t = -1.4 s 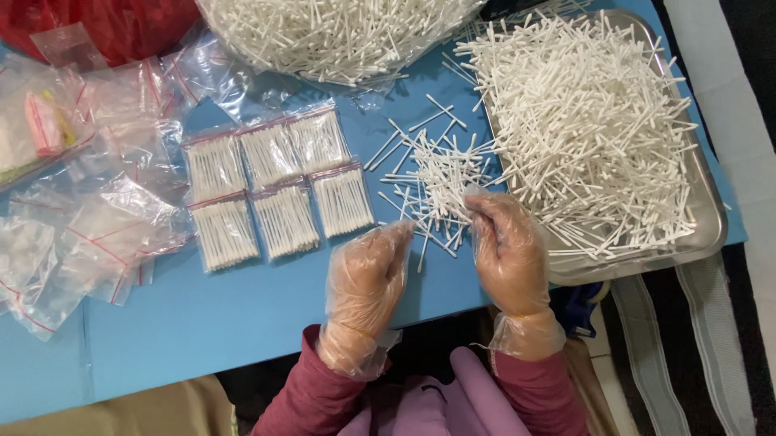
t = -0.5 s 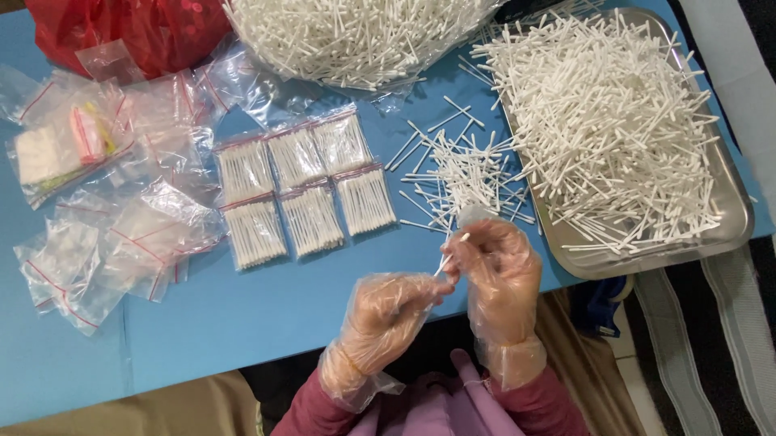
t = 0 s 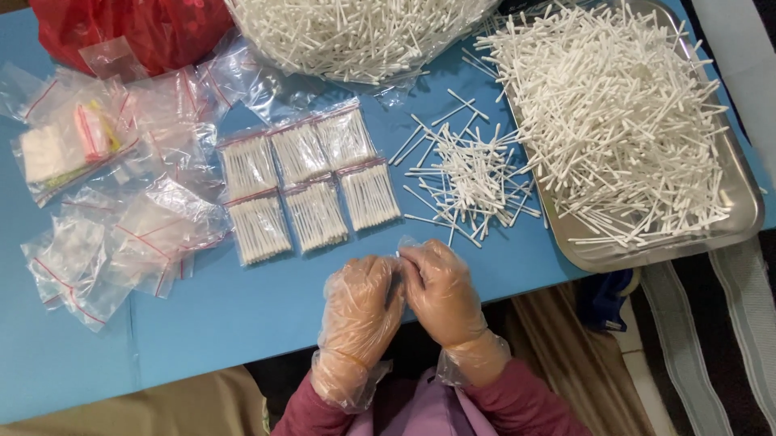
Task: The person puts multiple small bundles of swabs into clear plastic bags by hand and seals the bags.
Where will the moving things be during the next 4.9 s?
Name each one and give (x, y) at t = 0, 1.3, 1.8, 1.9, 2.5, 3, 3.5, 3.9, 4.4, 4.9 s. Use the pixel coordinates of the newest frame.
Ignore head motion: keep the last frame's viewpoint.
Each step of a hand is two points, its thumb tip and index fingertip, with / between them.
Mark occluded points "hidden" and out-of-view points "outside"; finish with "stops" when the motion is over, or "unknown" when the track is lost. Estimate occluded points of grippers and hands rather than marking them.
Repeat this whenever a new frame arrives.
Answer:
small bundle of cotton swabs: hidden hidden hidden hidden (407, 268) (410, 273) (413, 278) (416, 282) (410, 266) (422, 283)
left hand: (395, 282)/(396, 273) (410, 296)/(403, 271) (415, 302)/(405, 261) (430, 312)/(403, 259) (420, 296)/(401, 257) (416, 231)/(429, 221) (413, 232)/(423, 224) (406, 241)/(404, 221) (409, 268)/(401, 262) (427, 188)/(431, 177)
right hand: (405, 259)/(400, 252) (412, 266)/(409, 253) (424, 277)/(413, 263) (419, 273)/(410, 258) (424, 268)/(416, 266) (451, 230)/(447, 229) (447, 233)/(441, 228) (448, 222)/(446, 224) (423, 271)/(422, 267) (453, 194)/(451, 185)

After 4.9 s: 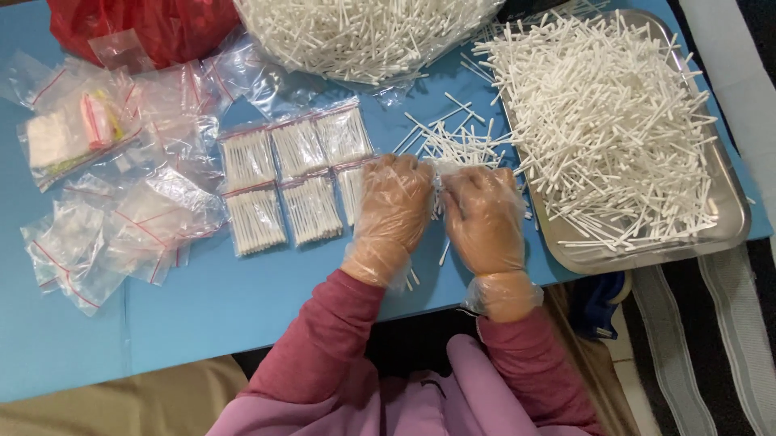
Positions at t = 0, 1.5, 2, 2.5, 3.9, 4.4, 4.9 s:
small bundle of cotton swabs: (411, 277) (399, 255) (396, 249) (391, 241) stops
white cotton swab: hidden (455, 227) (455, 227) (465, 242) hidden hidden hidden
left hand: (420, 185)/(424, 174) (397, 261)/(386, 258) (439, 252)/(431, 256) (439, 254)/(432, 266) (408, 228)/(417, 223) (400, 227)/(408, 222) (416, 225)/(417, 226)
right hand: (445, 190)/(443, 181) (410, 254)/(407, 257) (474, 226)/(471, 230) (461, 245)/(462, 235) (432, 219)/(430, 217) (442, 214)/(437, 212) (451, 209)/(448, 212)

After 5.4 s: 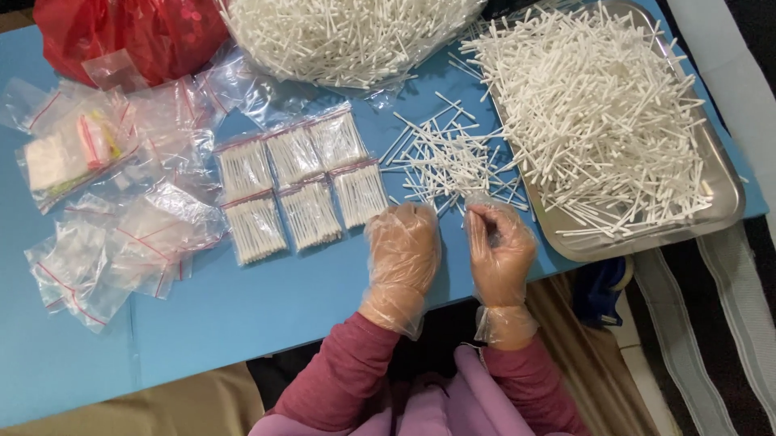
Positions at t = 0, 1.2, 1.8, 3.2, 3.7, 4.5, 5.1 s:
white cotton swab: hidden hidden hidden (404, 221) (404, 221) (417, 276) (429, 246)
left hand: (424, 223)/(423, 227) (455, 229)/(452, 218) (459, 237)/(459, 227) (376, 277)/(362, 260) (389, 273)/(376, 252) (392, 271)/(390, 264) (401, 271)/(399, 278)
right hand: (471, 210)/(469, 210) (482, 227)/(488, 226) (484, 220)/(488, 224) (419, 255)/(417, 249) (428, 238)/(426, 240) (456, 288)/(445, 284) (427, 255)/(427, 261)

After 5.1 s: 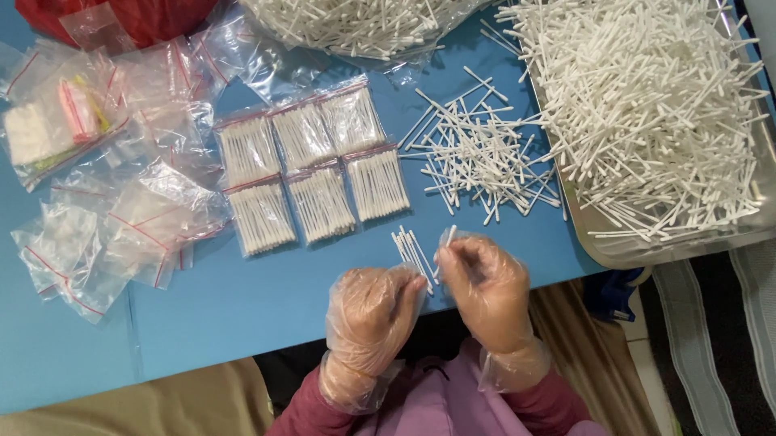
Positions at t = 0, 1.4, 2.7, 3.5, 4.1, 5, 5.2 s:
white cotton swab: hidden hidden hidden (438, 211) (441, 238) hidden hidden
left hand: (418, 273)/(415, 280) (468, 228)/(474, 201) (427, 210)/(425, 194) (412, 222)/(415, 232) (416, 255)/(420, 254) (462, 227)/(467, 221) (459, 227)/(454, 229)
right hand: (444, 253)/(444, 258) (528, 238)/(529, 236) (468, 195)/(465, 192) (465, 231)/(463, 227) (442, 246)/(439, 249) (509, 217)/(509, 215) (517, 220)/(517, 215)

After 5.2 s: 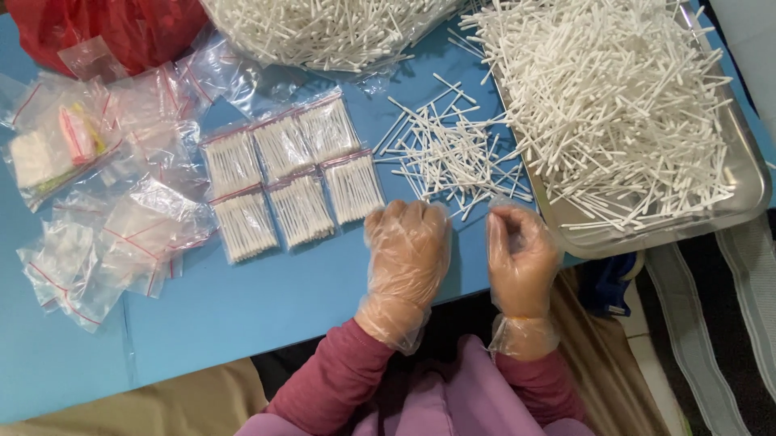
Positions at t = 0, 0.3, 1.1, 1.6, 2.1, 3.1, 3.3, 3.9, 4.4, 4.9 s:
white cotton swab: hidden (478, 224) (417, 228) hidden hidden hidden hidden hidden hidden hidden
white cotton swab: hidden hidden hidden hidden hidden (464, 236) (455, 241) (415, 252) hidden hidden
left hand: (438, 225)/(433, 227) (451, 243)/(439, 252) (406, 289)/(375, 256) (403, 274)/(383, 254) (450, 196)/(439, 178) (446, 248)/(438, 239) (436, 247)/(428, 246) (407, 243)/(404, 247) (416, 228)/(413, 225) (442, 232)/(441, 234)
right hand: (493, 214)/(493, 210) (464, 232)/(462, 224) (425, 245)/(424, 229) (438, 247)/(432, 243) (468, 183)/(476, 170) (495, 223)/(495, 227) (486, 228)/(486, 228) (418, 259)/(422, 256) (436, 240)/(438, 249) (491, 219)/(493, 226)

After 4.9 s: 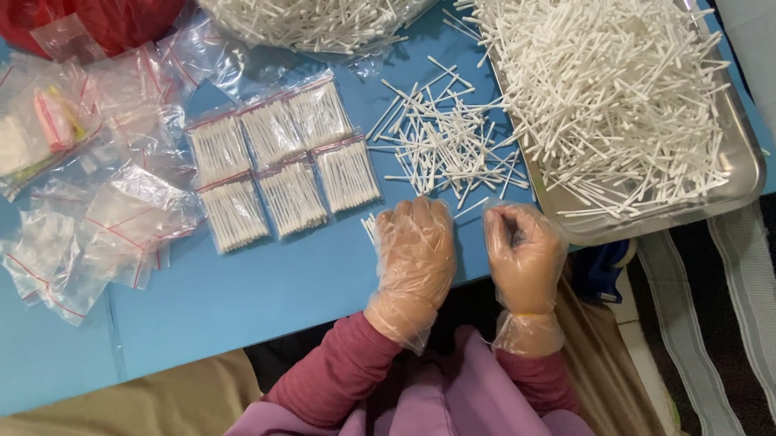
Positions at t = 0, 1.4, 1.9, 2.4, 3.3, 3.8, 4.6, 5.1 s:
left hand: (439, 223)/(438, 226) (464, 207)/(457, 203) (440, 219)/(433, 230) (428, 240)/(417, 255) (444, 233)/(434, 231) (461, 215)/(459, 219) (419, 257)/(411, 255) (407, 230)/(398, 223)
right hand: (489, 209)/(491, 217) (485, 201)/(488, 204) (484, 204)/(485, 207) (453, 222)/(453, 218) (473, 215)/(469, 216) (489, 208)/(489, 209) (421, 234)/(423, 226) (438, 222)/(441, 225)

